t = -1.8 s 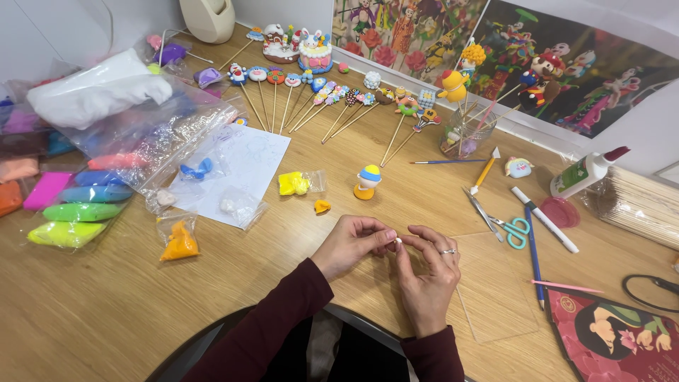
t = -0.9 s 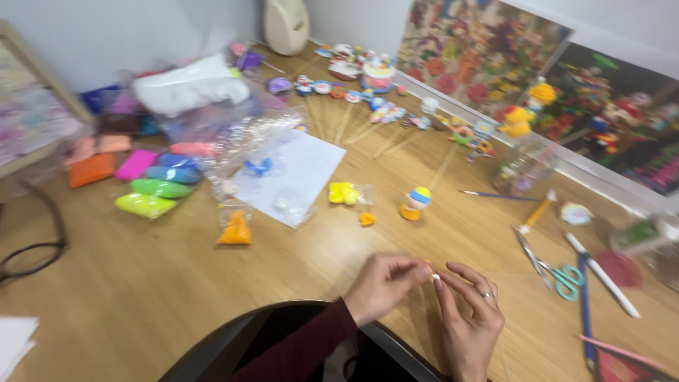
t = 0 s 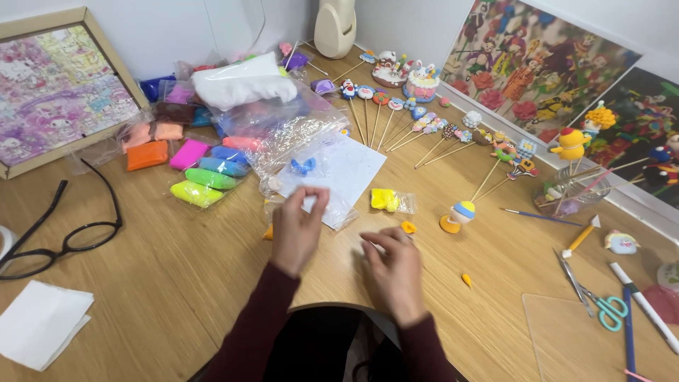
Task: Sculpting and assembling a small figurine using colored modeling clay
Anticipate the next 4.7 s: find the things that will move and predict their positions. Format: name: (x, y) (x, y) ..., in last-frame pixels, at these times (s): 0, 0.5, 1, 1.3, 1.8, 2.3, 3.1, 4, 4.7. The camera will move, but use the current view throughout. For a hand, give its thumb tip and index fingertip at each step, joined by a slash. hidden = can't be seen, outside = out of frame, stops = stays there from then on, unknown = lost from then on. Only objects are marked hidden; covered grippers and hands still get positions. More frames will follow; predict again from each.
left hand: (329, 199)/(328, 200) (331, 186)/(331, 190) (330, 192)/(331, 198) (330, 193)/(331, 200) (326, 192)/(328, 200) (335, 192)/(335, 195) (454, 297)/(457, 295) (426, 224)/(483, 213) (405, 226)/(460, 208)
right hand: (364, 243)/(360, 237) (358, 228)/(357, 223) (339, 215)/(337, 213) (347, 215)/(345, 216) (341, 218)/(339, 218) (397, 229)/(395, 226) (445, 296)/(453, 280) (462, 332)/(457, 280) (472, 337)/(452, 278)

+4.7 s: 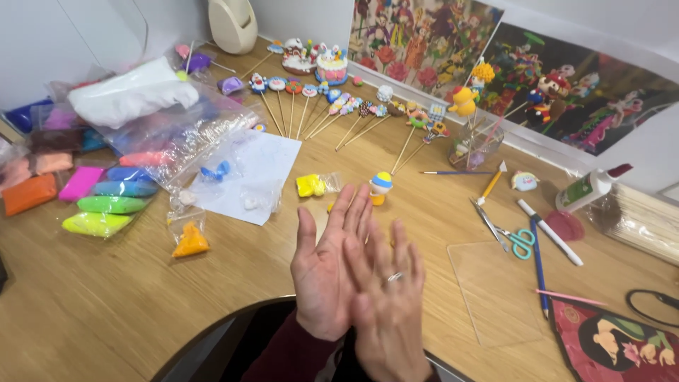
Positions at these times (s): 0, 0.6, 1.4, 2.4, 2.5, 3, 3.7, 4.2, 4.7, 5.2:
tiny white clay ball: hidden (353, 261) hidden (425, 232) stops
left hand: (296, 212)/(351, 182) (287, 214)/(343, 177) (272, 231)/(326, 193) (400, 250)/(400, 244) (406, 254)/(405, 249) (412, 254)/(408, 266) (371, 240)/(370, 243) (374, 244)/(372, 247) (372, 244)/(374, 246) (396, 249)/(405, 258)
right hand: (367, 303)/(349, 251) (375, 311)/(352, 259) (339, 313)/(329, 267) (422, 252)/(420, 237) (414, 258)/(411, 247) (406, 266)/(410, 257) (400, 288)/(400, 255) (398, 275)/(396, 249) (393, 263)/(394, 249) (406, 260)/(399, 245)

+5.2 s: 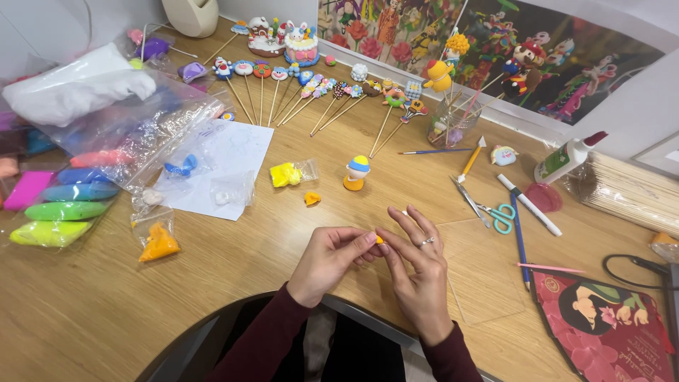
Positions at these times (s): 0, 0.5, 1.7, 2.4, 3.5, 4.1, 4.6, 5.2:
small orange clay arm piece: (379, 240) (393, 247) (393, 230) (406, 216) (419, 232) (428, 250) (427, 259) (429, 253)
tiny white clay ball: (404, 212) (404, 212) (404, 212) (404, 212) (421, 237) (433, 248) (430, 257) (434, 257)
left hand: (373, 233)/(384, 242) (390, 245)/(396, 248) (386, 234)/(381, 232) (396, 216)/(400, 215) (412, 234)/(415, 232) (429, 254)/(428, 240) (427, 263)/(429, 252) (418, 258)/(428, 232)
right hand: (384, 245)/(376, 229) (399, 259)/(401, 242) (499, 278)/(497, 269) (423, 223)/(423, 207) (421, 242)/(420, 229) (430, 256)/(430, 235) (431, 264)/(430, 245) (430, 265)/(428, 251)

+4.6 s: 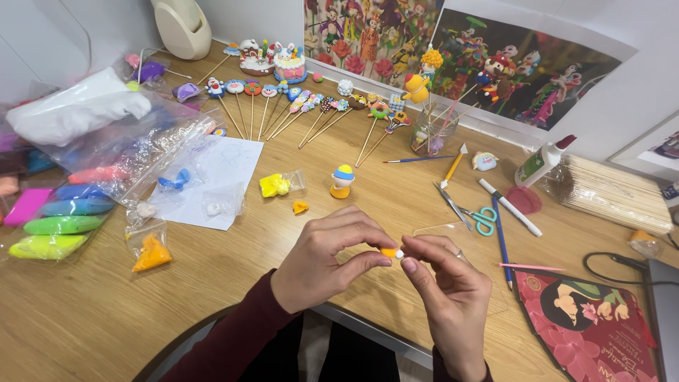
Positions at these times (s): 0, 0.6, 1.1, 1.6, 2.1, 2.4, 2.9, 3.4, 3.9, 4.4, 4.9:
clay figurine with blue and yellow hat: (342, 181) (342, 181) (342, 181) (342, 181) (342, 181) (342, 181) (349, 174) (366, 180) stops
small orange clay arm piece: (388, 253) (395, 249) (388, 247) (388, 248) (396, 246) (408, 240) (405, 216) (378, 193) (375, 194) (376, 195) (399, 197)
tiny white clay ball: (399, 254) (405, 255) (394, 254) (396, 258) (404, 253) (415, 245) hidden hidden hidden hidden hidden
left hand: (394, 259)/(396, 248) (387, 255)/(397, 231) (386, 245)/(387, 244) (388, 252)/(393, 237) (362, 217)/(360, 194) (342, 201)/(332, 157) (358, 198)/(350, 167) (366, 211)/(363, 162) (367, 214)/(363, 163) (368, 214)/(366, 163) (377, 212)/(367, 167)
right hand: (403, 261)/(402, 244) (402, 263)/(400, 250) (387, 263)/(395, 245) (391, 258)/(396, 249) (398, 255)/(401, 245) (410, 250)/(412, 239) (405, 224)/(407, 216) (379, 201)/(383, 191) (377, 204)/(380, 194) (376, 205)/(381, 195) (401, 207)/(404, 196)

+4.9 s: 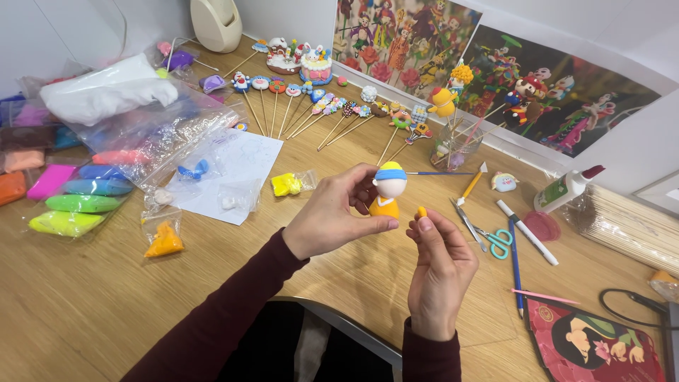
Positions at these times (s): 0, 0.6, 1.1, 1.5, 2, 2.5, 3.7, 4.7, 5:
small orange clay arm piece: (421, 212) (408, 203) (404, 203) (416, 209) (414, 208) (409, 207) (403, 202) (405, 202) (395, 198)
left hand: (399, 226)/(392, 179) (396, 223)/(391, 196) (398, 226)/(394, 197) (402, 226)/(398, 200) (399, 225)/(398, 198) (400, 227)/(402, 200) (396, 223)/(400, 194) (393, 220)/(404, 192) (385, 215)/(402, 192)
right hand: (422, 223)/(426, 212) (410, 214)/(413, 203) (409, 213)/(409, 202) (421, 219)/(422, 208) (417, 218)/(418, 207) (412, 215)/(415, 206) (413, 223)/(420, 204) (413, 226)/(418, 213) (413, 229)/(417, 216)

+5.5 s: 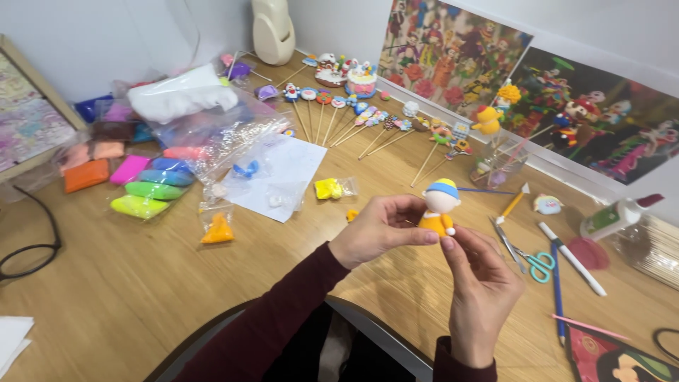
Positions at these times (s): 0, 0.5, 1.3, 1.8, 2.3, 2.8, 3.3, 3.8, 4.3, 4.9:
clay figurine with blue and yellow hat: (439, 208) (436, 208) (441, 210) (443, 212) (440, 213) (431, 210) (427, 210) (419, 207) (427, 215) (431, 217)
small orange clay arm piece: (447, 222) (444, 221) (447, 224) (449, 226) (447, 229) (439, 224) (440, 220) (428, 222) (439, 230) (444, 232)
tiny white clay ball: (451, 231) (448, 230) (452, 233) (452, 236) (453, 238) (444, 238) (447, 242) (452, 275) stops
left hand: (433, 241)/(442, 213) (432, 241)/(440, 213) (437, 242)/(445, 214) (438, 244)/(445, 215) (439, 241)/(447, 216) (440, 230)/(445, 219) (436, 225)/(440, 212) (420, 218)/(429, 216) (431, 228)/(435, 216) (439, 235)/(440, 219)
right hand: (444, 240)/(454, 228) (444, 235)/(449, 227) (460, 240)/(462, 221) (469, 247)/(475, 228) (449, 239)/(457, 235) (442, 237)/(449, 234) (448, 242)/(452, 242) (452, 279)/(452, 275) (433, 267)/(447, 239) (436, 265)/(454, 236)

